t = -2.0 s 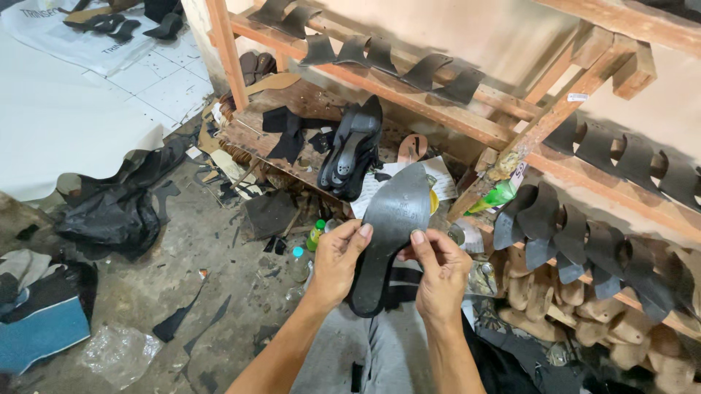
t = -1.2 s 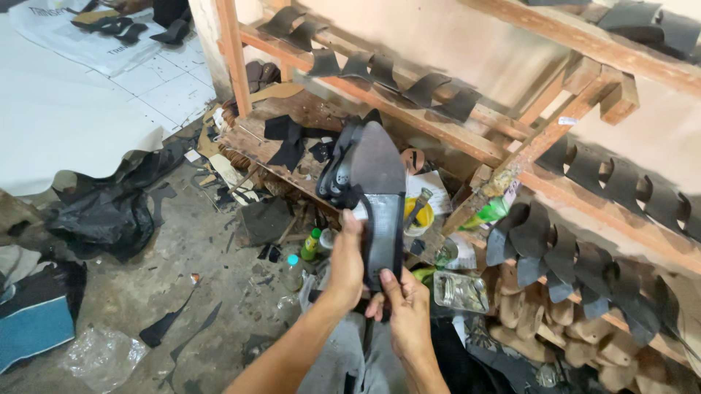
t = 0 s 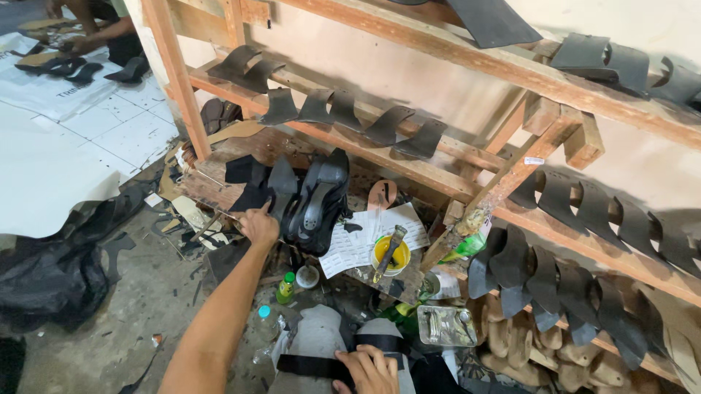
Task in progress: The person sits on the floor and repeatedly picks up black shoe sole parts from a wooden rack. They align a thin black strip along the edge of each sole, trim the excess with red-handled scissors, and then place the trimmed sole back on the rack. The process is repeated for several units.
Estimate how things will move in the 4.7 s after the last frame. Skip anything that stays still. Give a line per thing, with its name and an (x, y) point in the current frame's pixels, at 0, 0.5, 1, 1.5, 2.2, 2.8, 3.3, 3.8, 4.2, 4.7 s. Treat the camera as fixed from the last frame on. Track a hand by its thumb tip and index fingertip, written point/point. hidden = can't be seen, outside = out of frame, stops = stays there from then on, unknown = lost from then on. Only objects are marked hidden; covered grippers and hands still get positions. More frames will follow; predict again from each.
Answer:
short black fabric strip: (315, 367) (366, 342) (431, 340) (410, 324) outside outside outside outside (275, 377) (173, 343)
long black fabric strip: (379, 341) (379, 341) (379, 341) (379, 341) (379, 341) (403, 317) (428, 342) (447, 332) (414, 312) (387, 335)
left hand: (270, 213)/(270, 198) (350, 361)/(360, 362) (382, 333)/(383, 340) (338, 291)/(344, 284) (340, 326)/(329, 292) (340, 291)/(344, 289) (379, 302)/(382, 253) (347, 383)/(364, 346) (250, 284)/(264, 269) (184, 300)/(183, 294)
right hand: (335, 385)/(341, 352) (400, 346)/(387, 320) (463, 356)/(440, 306) (484, 355)/(477, 340) (400, 348)/(403, 321) (441, 330)/(442, 326) (468, 329)/(465, 302) (449, 300)/(443, 294) (407, 262)/(403, 258) (387, 300)/(386, 293)

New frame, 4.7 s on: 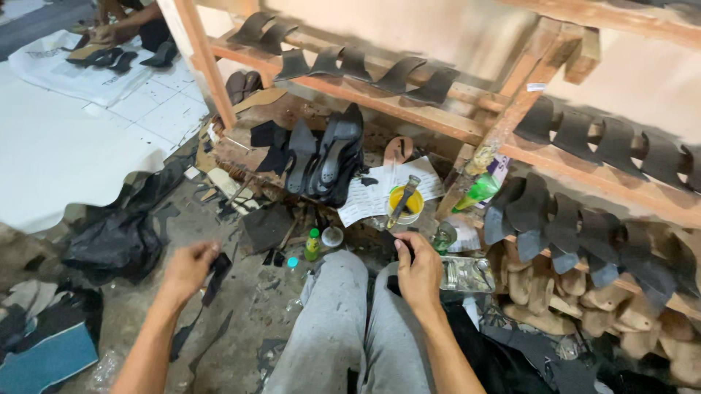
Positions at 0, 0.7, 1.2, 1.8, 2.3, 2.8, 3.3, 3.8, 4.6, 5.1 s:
black pointed shoe sole: (435, 86) (435, 86) (435, 86) (435, 83) (452, 86) (382, 202) (343, 248) (351, 272) (341, 262) (340, 257)
short black fabric strip: (216, 279) hidden hidden hidden hidden (246, 305) stops
long black fabric strip: (399, 268) (506, 283) (480, 293) (430, 214) (432, 214) (410, 262) (495, 295) (401, 253) (365, 273) (361, 271)
left hand: (222, 248)/(222, 244) (418, 95)/(427, 107) (417, 109)/(406, 115) (384, 101)/(385, 105) (389, 100)/(388, 98) (386, 227)/(347, 185) (332, 222)/(329, 204) (350, 245)/(353, 230) (340, 253)/(341, 230) (339, 253)/(335, 229)
right hand: (399, 240)/(398, 234) (516, 289)/(517, 279) (483, 294)/(487, 281) (416, 119)/(420, 107) (453, 104)/(454, 98) (406, 239)/(409, 214) (533, 234)/(542, 225) (392, 265)/(398, 246) (370, 286)/(372, 270) (366, 286)/(368, 266)

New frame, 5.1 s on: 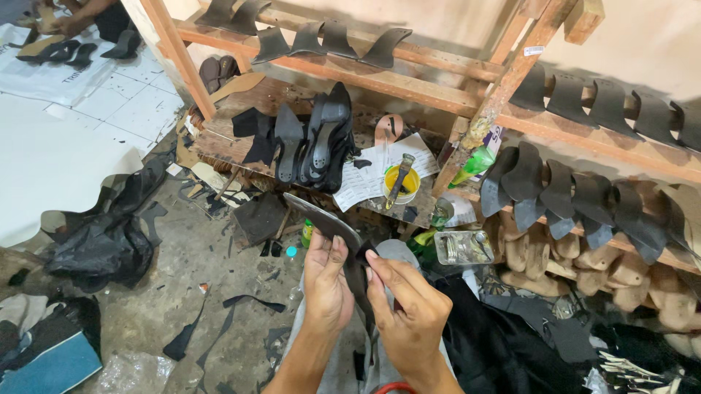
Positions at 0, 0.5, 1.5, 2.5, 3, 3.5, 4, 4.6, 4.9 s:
black pointed shoe sole: (346, 245) (346, 245) (360, 257) (339, 239) (338, 237) (331, 216) (301, 206) (295, 244) (326, 289)
long black fabric strip: (368, 257) (367, 254) (397, 248) (375, 255) (379, 260) (369, 243) (379, 255) (375, 212) (386, 205)
left hand: (341, 240)/(334, 216) (342, 240)/(336, 216) (355, 239)/(352, 223) (329, 219)/(363, 225) (332, 213)/(362, 217) (325, 206)/(352, 221) (288, 190)/(314, 207) (296, 232)/(318, 219) (350, 240)/(379, 252)
right hand: (374, 272)/(375, 252) (371, 272)/(372, 253) (379, 250)/(384, 244) (382, 272)/(376, 254) (374, 282)/(369, 256) (377, 265)/(369, 243) (397, 276)/(388, 254) (385, 240)/(385, 222) (414, 217)/(402, 205)

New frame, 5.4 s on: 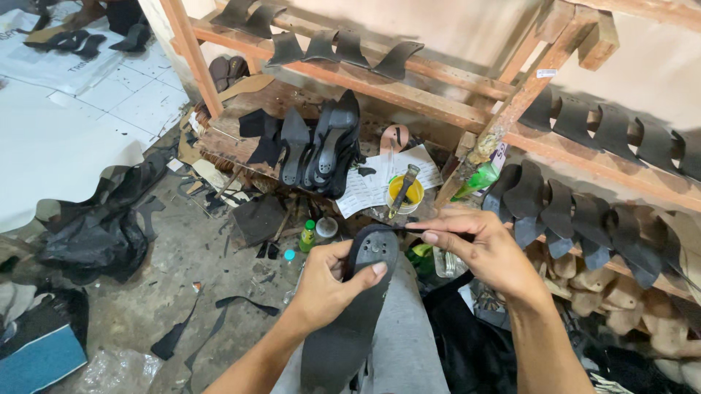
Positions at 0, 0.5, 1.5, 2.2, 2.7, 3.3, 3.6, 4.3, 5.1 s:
black pointed shoe sole: (350, 312) (354, 299) (352, 289) (341, 280) (347, 279) (350, 280) (362, 264) (354, 257) (340, 240)
long black fabric strip: (383, 227) (370, 226) (367, 244) (374, 266) (367, 254) (387, 257) (399, 249) (380, 246) (386, 246)
red-handled scissors: outside outside outside outside outside outside outside (450, 325) (466, 248)
left hand: (381, 270)/(383, 261) (356, 244)/(356, 241) (320, 215)/(358, 230) (297, 209)/(336, 222) (342, 243)/(359, 237) (376, 257)/(389, 256) (377, 251)/(384, 244) (368, 250)/(374, 235) (357, 256)/(354, 234)
right hand: (425, 240)/(412, 227) (400, 285)/(397, 260) (383, 273)/(377, 262) (394, 284)/(385, 286) (396, 273)/(391, 253) (408, 263)/(398, 241) (415, 270)/(413, 242) (424, 332)/(430, 336) (428, 241)/(438, 245)

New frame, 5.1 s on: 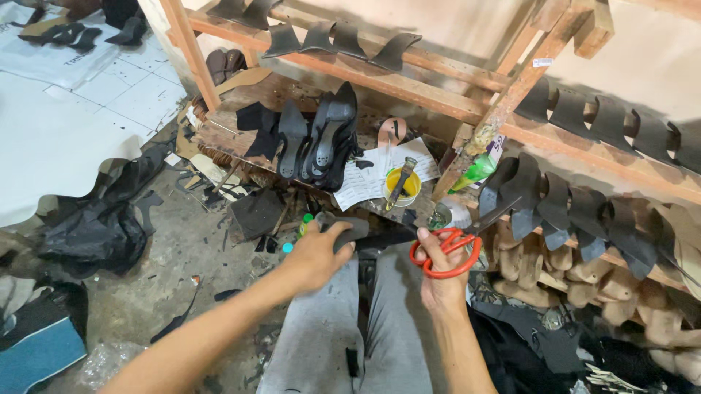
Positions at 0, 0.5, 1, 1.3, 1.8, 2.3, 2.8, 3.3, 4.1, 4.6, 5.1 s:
black pointed shoe sole: (337, 232) (323, 248) (327, 251) (327, 251) (326, 251) (327, 238) (377, 237) (368, 257) (384, 269) (362, 238) (328, 215)
long black fabric strip: (383, 238) (367, 239) (371, 247) (374, 246) (369, 246) (309, 268) (361, 289) (356, 302) (354, 316) (372, 276) (354, 246)
red-handled scissors: (462, 238) (388, 320) (388, 302) (383, 289) (383, 289) hidden hidden hidden hidden hidden hidden
left hand: (354, 247)/(352, 226) (337, 230)/(351, 226) (348, 246)/(347, 227) (350, 245)/(346, 229) (344, 243)/(336, 227) (318, 216)/(345, 215) (366, 245)/(378, 221) (356, 251)/(380, 238) (372, 255)/(383, 246) (355, 230)/(355, 223) (318, 209)/(321, 204)
right hand: (425, 232)/(435, 236) (394, 327)/(382, 344) (388, 313)/(388, 327) (372, 309)/(393, 295) (380, 308)/(393, 311) (381, 374)/(376, 375) (376, 261)/(385, 243) (375, 257)/(388, 243) (394, 221)/(389, 214) (374, 226)/(371, 233) (371, 267)/(373, 266)

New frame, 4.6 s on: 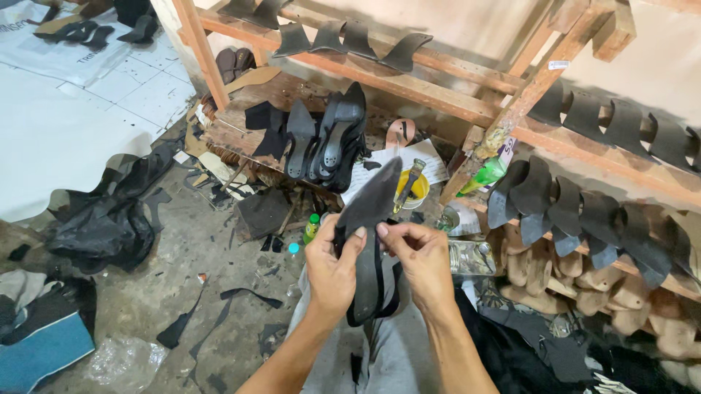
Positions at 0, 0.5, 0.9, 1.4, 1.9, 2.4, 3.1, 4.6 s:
black pointed shoe sole: (369, 241) (335, 216) (326, 270) (375, 309) (364, 291) (353, 266) (375, 224) (389, 243)
long black fabric strip: (378, 279) (361, 248) (367, 271) (377, 254) (370, 200) (341, 178) (364, 201) (367, 273)
left hand: (362, 233)/(363, 226) (325, 210)/(328, 205) (318, 301)/(334, 245) (379, 278)/(371, 275) (360, 243)/(362, 240) (335, 217)/(341, 216) (391, 253)/(359, 200) (356, 239)/(384, 254)
right hand: (381, 229)/(378, 236) (377, 270)/(379, 269) (418, 243)/(413, 241) (377, 233)/(377, 233) (382, 221)/(373, 205) (370, 265)/(361, 254) (380, 278)/(402, 241) (452, 228)/(471, 179)

